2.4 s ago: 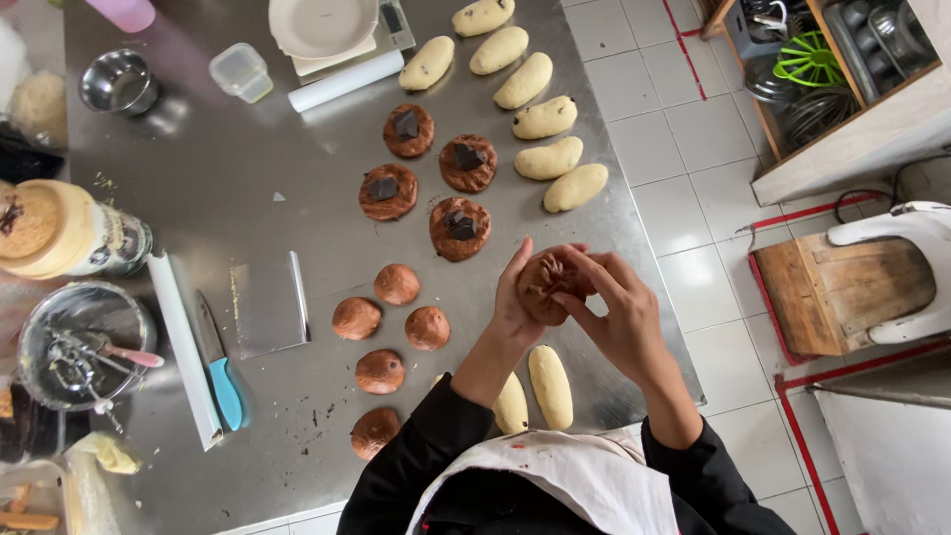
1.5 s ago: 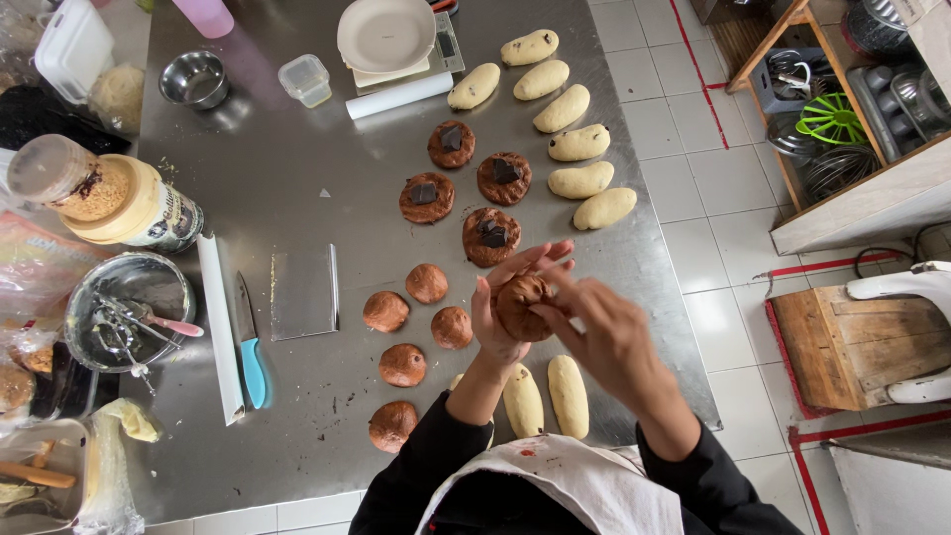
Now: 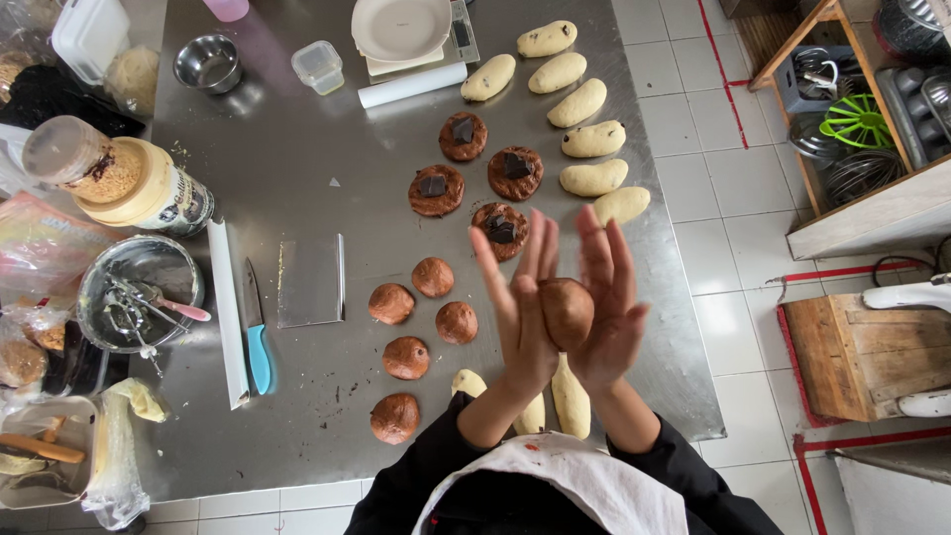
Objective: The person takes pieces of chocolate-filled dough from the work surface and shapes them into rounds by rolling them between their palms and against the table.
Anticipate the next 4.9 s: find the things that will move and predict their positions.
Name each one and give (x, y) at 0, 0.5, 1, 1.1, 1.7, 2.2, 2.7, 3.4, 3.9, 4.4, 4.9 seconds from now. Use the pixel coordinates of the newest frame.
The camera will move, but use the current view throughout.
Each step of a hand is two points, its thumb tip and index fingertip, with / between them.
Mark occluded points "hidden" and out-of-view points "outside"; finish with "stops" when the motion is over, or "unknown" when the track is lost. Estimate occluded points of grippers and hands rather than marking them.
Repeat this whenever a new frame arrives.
chocolate-filled brown dough piece: (565, 312) (578, 314) (585, 316) (562, 310) (568, 328) (518, 304) (481, 296) (505, 314) (515, 317) stops
left hand: (522, 293)/(497, 234) (549, 287)/(550, 231) (575, 312)/(593, 244) (557, 314)/(555, 235) (493, 283)/(497, 218) (470, 242)/(522, 202) (456, 255)/(493, 213) (460, 289)/(462, 282) (487, 216)/(474, 207) (491, 224)/(480, 217) (464, 220)/(467, 211)
right hand: (643, 309)/(611, 227) (633, 276)/(577, 228) (632, 287)/(583, 224) (649, 310)/(616, 217) (607, 336)/(565, 263) (573, 282)/(529, 254) (522, 274)/(494, 253) (506, 294)/(505, 281) (520, 219)/(526, 209) (520, 224)/(526, 217) (477, 240)/(487, 221)

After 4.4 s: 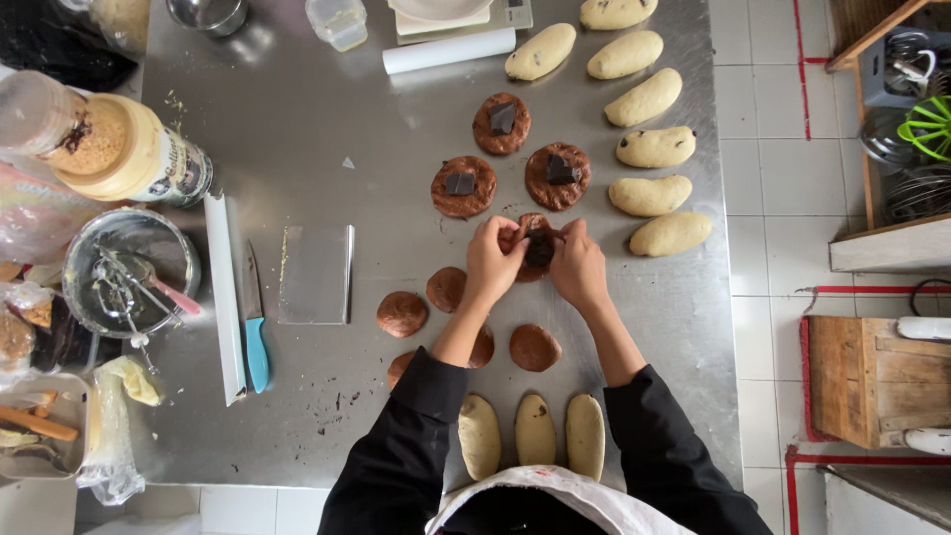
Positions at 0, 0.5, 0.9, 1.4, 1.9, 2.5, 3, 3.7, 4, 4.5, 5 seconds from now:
chocolate-filled brown dough piece: (533, 247) (523, 237) (543, 249) (542, 284) (551, 315) (578, 369) (575, 406) (558, 387) (549, 377) (518, 380) (563, 382)
left hand: (525, 239)/(514, 228) (497, 237)/(500, 223) (487, 223)/(502, 225) (501, 250)/(541, 248) (588, 331)/(555, 264) (536, 315)/(563, 259) (514, 376)/(504, 285) (420, 342)/(486, 239) (513, 306)/(568, 248) (496, 300)/(554, 242) (520, 313)/(588, 279)
right hand: (557, 238)/(565, 229) (508, 258)/(522, 238) (553, 255)/(550, 242) (551, 321)/(566, 292) (564, 291)/(593, 292) (602, 385)/(594, 311) (637, 409)/(610, 328) (545, 398)/(579, 347) (572, 422)/(577, 302) (584, 375)/(531, 330) (619, 366)/(562, 285)

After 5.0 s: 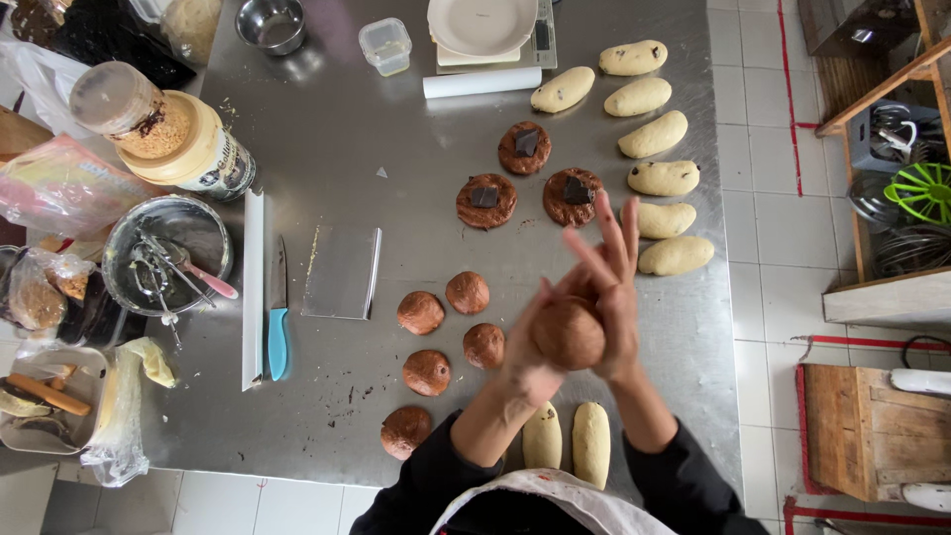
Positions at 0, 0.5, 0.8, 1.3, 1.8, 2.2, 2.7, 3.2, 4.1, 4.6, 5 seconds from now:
chocolate-filled brown dough piece: (568, 333) (538, 341) (528, 328) (556, 276) (529, 285) stops
chocolate-filled brown dough piece: (572, 196) (572, 196) (572, 196) (572, 196) (572, 196) (570, 187) (573, 181) (610, 176) (615, 293) (626, 299) (655, 330)
left hand: (530, 276)/(591, 255) (468, 270)/(558, 230) (498, 258)/(555, 217) (412, 244)/(435, 223) (529, 288)/(517, 272) (561, 176)/(541, 179) (563, 183)/(551, 168) (528, 165)/(538, 173) (540, 224)/(559, 231) (551, 236)/(565, 220) (579, 299)/(609, 228)
right hand: (618, 302)/(570, 244) (555, 312)/(516, 314) (601, 339)/(552, 292) (566, 249)/(538, 260) (540, 266)/(546, 263) (577, 177)/(592, 186) (558, 204)/(575, 177) (612, 178)/(625, 172) (573, 256)/(587, 218) (591, 286)/(618, 247) (609, 288)/(615, 264)

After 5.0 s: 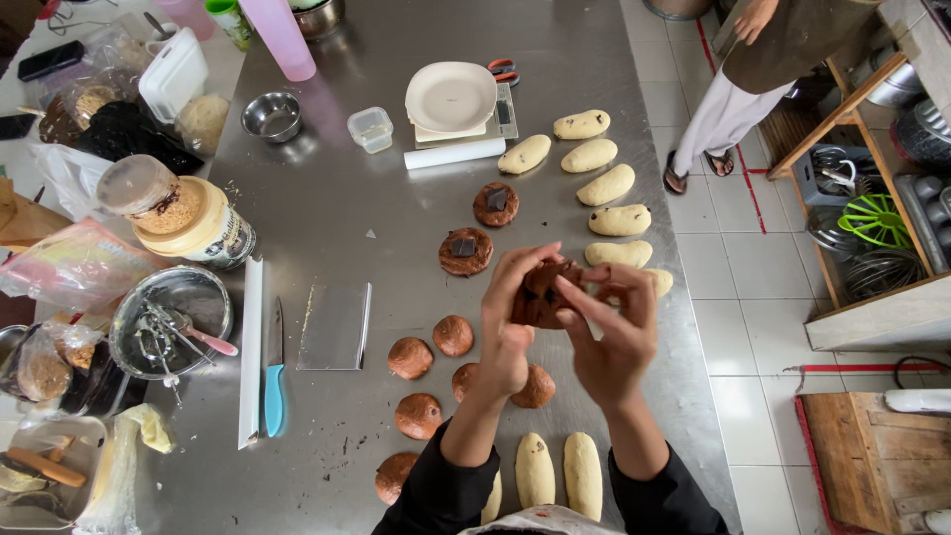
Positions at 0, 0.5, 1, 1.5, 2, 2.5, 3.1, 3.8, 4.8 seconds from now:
chocolate-filled brown dough piece: (545, 294) (566, 315) (535, 323) (510, 338) (518, 337) (506, 325) (509, 324) (573, 357) (578, 342)
left hand: (524, 308)/(550, 253) (523, 295)/(519, 232) (492, 285)/(523, 227) (451, 264)/(520, 221) (444, 268)/(514, 220) (461, 262)/(525, 213) (467, 262)/(526, 216) (467, 283)/(489, 275) (461, 241)/(451, 240)
right hand: (560, 306)/(563, 285) (600, 322)/(585, 263) (589, 317)/(566, 261) (548, 346)/(510, 297) (543, 350)/(532, 280) (589, 354)/(529, 282) (587, 317)/(517, 277) (585, 330)/(563, 328) (480, 237)/(478, 235)

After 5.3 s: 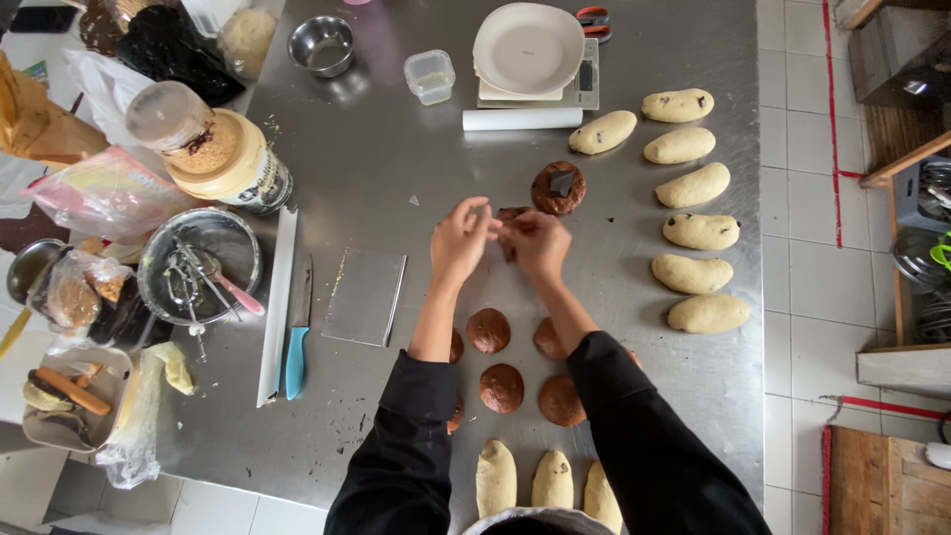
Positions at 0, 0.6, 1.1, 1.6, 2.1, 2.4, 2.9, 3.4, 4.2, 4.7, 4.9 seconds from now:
chocolate-filled brown dough piece: (511, 232) (498, 303) (600, 445) (652, 503) outside outside outside outside outside outside outside
left hand: (488, 211)/(485, 206) (456, 249)/(469, 262) (556, 326)/(587, 311) (585, 338)/(632, 353) (617, 407)/(619, 333) (559, 436)/(613, 338) (569, 403)/(572, 323) (517, 444)/(623, 362) (481, 311)/(579, 258) (567, 430)/(589, 336) (568, 357)/(614, 301)
right hand: (514, 228)/(521, 224) (525, 330)/(546, 279) (608, 395)/(634, 358) (663, 418)/(683, 348) (732, 489)/(744, 359) (653, 466)/(655, 408) (661, 468)/(628, 407) (725, 516)/(684, 401) (610, 503)/(577, 405) (682, 470)/(637, 384) (692, 486)/(616, 399)

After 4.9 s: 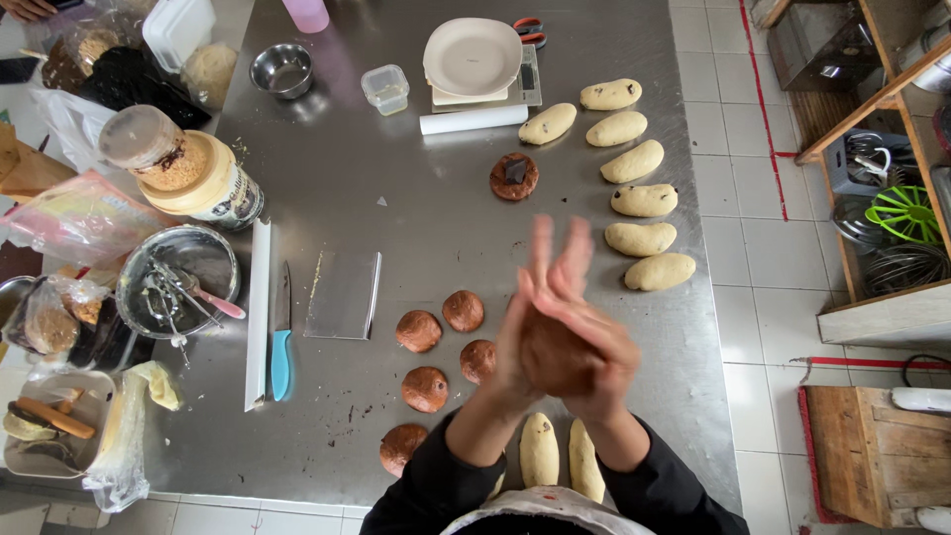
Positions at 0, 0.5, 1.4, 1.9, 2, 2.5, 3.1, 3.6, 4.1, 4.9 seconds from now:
chocolate-filled brown dough piece: (559, 354) (565, 346) (623, 361) (602, 320) stops
chocolate-filled brown dough piece: (514, 177) (514, 177) (514, 177) (514, 177) (514, 177) (517, 176) (486, 206) (485, 214) (511, 275) (551, 314)
left hand: (514, 274)/(552, 228) (479, 340)/(491, 228) (469, 263)/(488, 246) (487, 200)/(480, 201) (501, 180)/(478, 173) (512, 169)/(502, 168) (472, 184)/(464, 181) (442, 210)/(459, 218) (480, 237)/(493, 239) (586, 317)/(564, 284)
right hand: (627, 360)/(559, 304) (613, 335)/(560, 300) (632, 375)/(623, 359) (639, 298)/(639, 284) (589, 238)/(591, 219) (522, 158)/(519, 155) (469, 206)/(500, 195) (485, 198)/(492, 183) (528, 292)/(540, 257) (555, 293)/(553, 262)

